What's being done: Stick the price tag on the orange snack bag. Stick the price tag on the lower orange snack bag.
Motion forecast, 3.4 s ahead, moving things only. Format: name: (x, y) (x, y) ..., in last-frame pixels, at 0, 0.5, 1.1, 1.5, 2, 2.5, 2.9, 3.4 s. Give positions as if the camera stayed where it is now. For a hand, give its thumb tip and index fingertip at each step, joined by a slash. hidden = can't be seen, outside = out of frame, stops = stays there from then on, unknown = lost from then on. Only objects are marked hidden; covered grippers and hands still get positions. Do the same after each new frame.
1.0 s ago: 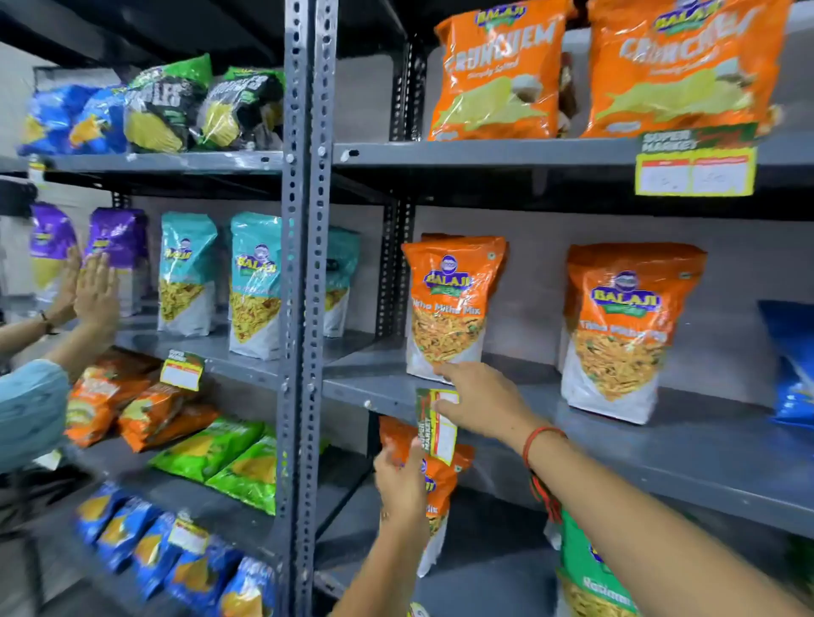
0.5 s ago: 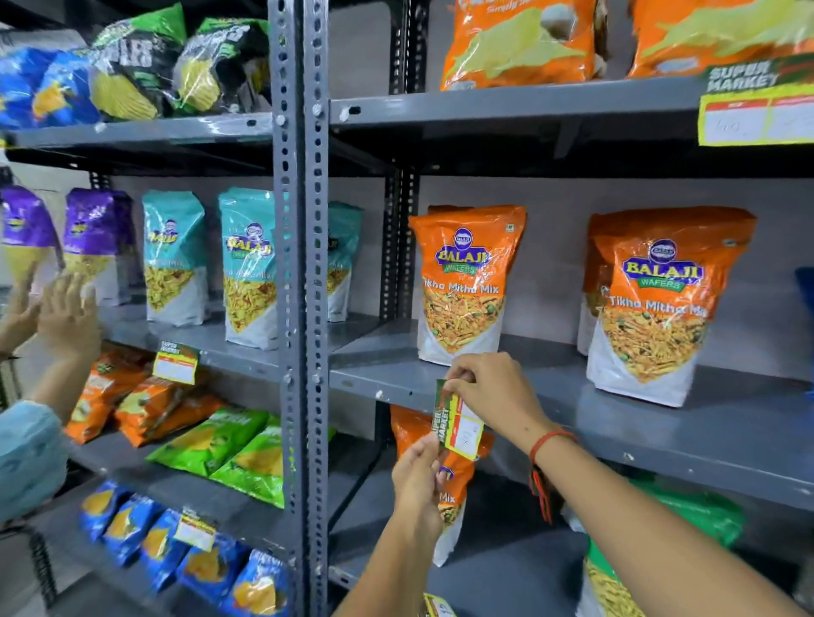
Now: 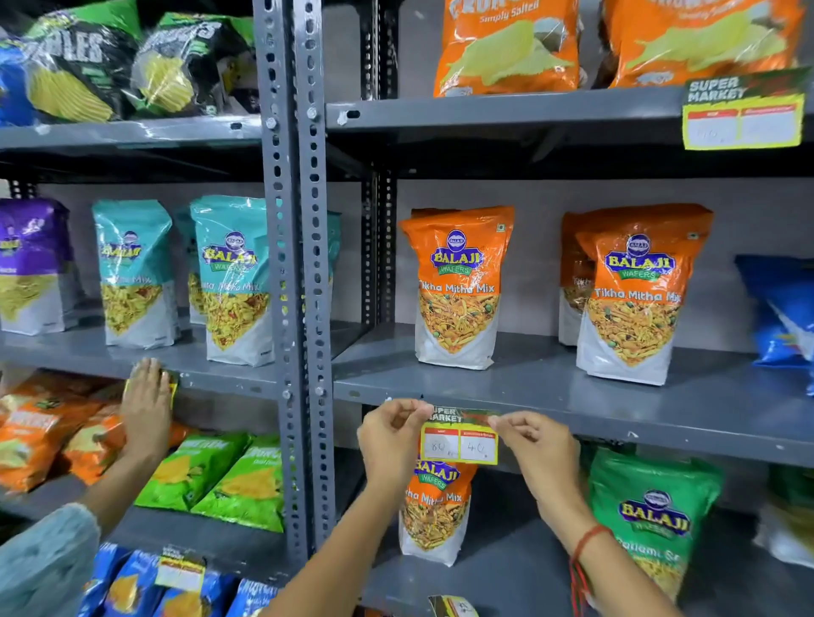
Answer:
green and yellow price tag marked 99/45: (453, 608) (453, 608) (453, 608) (453, 608) outside outside outside outside
left hand: (427, 407)/(429, 413) (424, 392)/(423, 397) (392, 424)/(387, 444) outside outside outside (401, 612)/outside (418, 596)/(403, 614)
right hand: (491, 421)/(497, 428) (487, 411)/(490, 417) (507, 432)/(530, 446) (450, 580)/(452, 561) (440, 587)/(437, 590) outside outside (451, 612)/outside

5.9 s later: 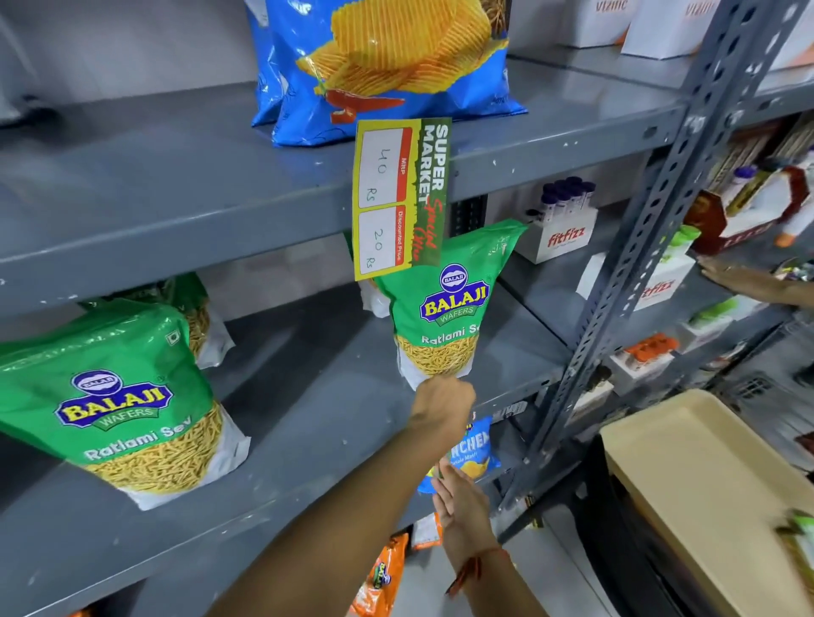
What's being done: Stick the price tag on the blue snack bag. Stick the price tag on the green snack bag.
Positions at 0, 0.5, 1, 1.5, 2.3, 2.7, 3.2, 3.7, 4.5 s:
green and yellow price tag with blank boxes: hidden (472, 466) (451, 446) (447, 443) (447, 465) stops
green and yellow price tag marked 40/20: (401, 197) (401, 197) (401, 197) (401, 197) (404, 239) (400, 215) (469, 217) (458, 218) (452, 214)
left hand: (444, 415)/(452, 410) (441, 446)/(448, 452) (416, 446)/(423, 445) (413, 437)/(412, 454) (499, 113)/(466, 97) (452, 137)/(433, 126) (449, 132)/(411, 166) (412, 170)/(384, 209) (336, 176)/(295, 239)
right hand: (423, 429)/(419, 432) (496, 448)/(503, 444) (471, 425)/(471, 427) (482, 418)/(489, 433) (423, 286)/(436, 266) (411, 253)/(419, 251) (550, 197)/(561, 183) (516, 167)/(522, 160) (530, 183)/(585, 177)

